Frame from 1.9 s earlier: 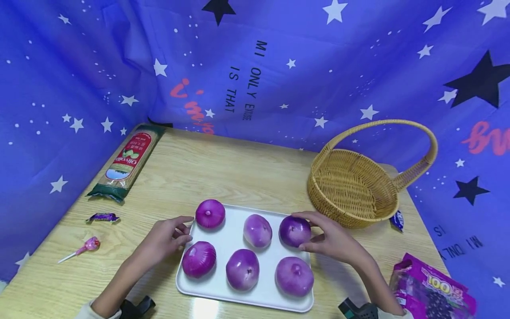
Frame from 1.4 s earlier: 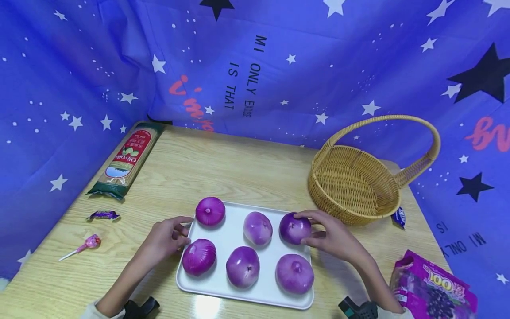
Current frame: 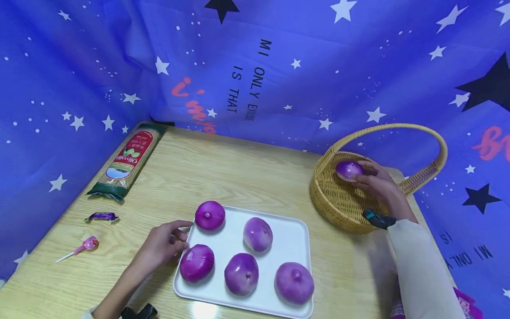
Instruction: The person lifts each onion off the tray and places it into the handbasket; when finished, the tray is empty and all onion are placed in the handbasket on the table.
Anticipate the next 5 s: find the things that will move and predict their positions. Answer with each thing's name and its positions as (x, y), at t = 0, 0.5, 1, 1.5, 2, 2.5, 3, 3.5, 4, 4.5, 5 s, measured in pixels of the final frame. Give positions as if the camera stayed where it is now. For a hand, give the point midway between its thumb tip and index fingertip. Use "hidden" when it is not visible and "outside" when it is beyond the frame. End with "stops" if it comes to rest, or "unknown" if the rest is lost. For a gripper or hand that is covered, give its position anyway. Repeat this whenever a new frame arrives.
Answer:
purple onion: (294, 283) (294, 283) (294, 283) (294, 283) (294, 283) (294, 283) (293, 284) (296, 272) (330, 211) (338, 179) (330, 185)
right hand: (361, 170) (358, 171) (361, 170) (365, 172) (333, 213) (313, 261) (308, 269) (314, 261) (349, 205) (352, 178) (341, 181)

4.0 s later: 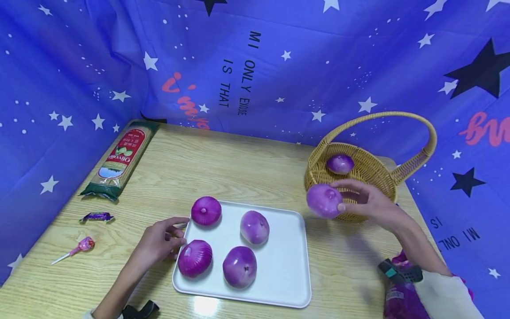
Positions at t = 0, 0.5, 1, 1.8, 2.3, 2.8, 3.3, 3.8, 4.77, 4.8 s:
purple onion: (324, 201) (332, 170) (324, 176) stops
purple onion: (254, 228) (254, 228) (254, 228) (254, 228) (254, 228) (254, 228) (252, 229) (259, 222) (356, 173) (358, 174)
right hand: (342, 195) (345, 169) (335, 173) (347, 172) (315, 184) (274, 207) (264, 220) (273, 215) (368, 170) (370, 170)

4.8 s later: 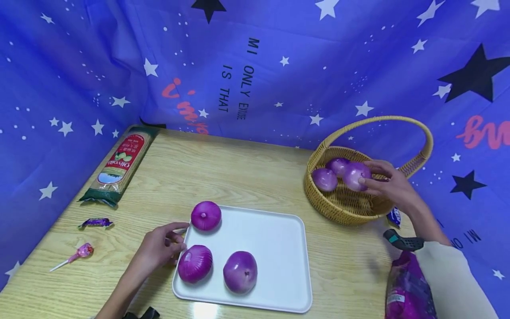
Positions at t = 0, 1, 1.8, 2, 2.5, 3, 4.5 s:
purple onion: (240, 272) (240, 272) (240, 272) (240, 272) (240, 272) (241, 272) (322, 186)
right hand: (368, 172) (369, 176) (331, 191) (316, 202) (271, 243) (256, 261) (336, 183)

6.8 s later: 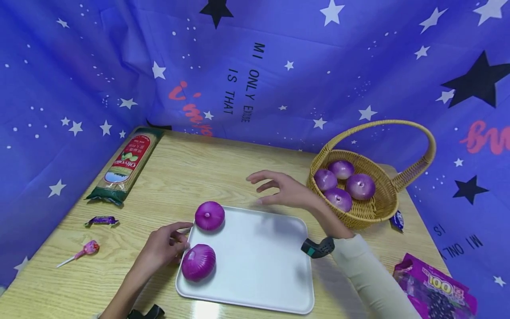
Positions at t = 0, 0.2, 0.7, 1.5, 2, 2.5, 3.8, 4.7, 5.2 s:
magenta onion: (210, 216) (210, 216) (209, 218) (224, 209) (284, 185) (341, 177) (371, 198) (364, 209) (364, 209)
right hand: (263, 189) (245, 197) (222, 211) (237, 204) (296, 182) (352, 174) (376, 194) (365, 186) (316, 189)

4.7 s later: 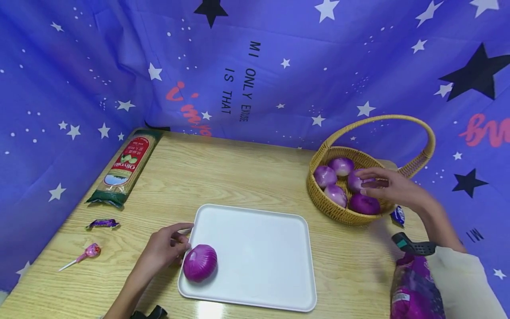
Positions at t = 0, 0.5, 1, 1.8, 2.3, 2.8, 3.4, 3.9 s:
magenta onion: (200, 263) (200, 263) (200, 263) (201, 265) (237, 232) (311, 184) (347, 172) hidden
right hand: (364, 183) (315, 187) (248, 224) (213, 260) (249, 228) (323, 181) (357, 170) unknown

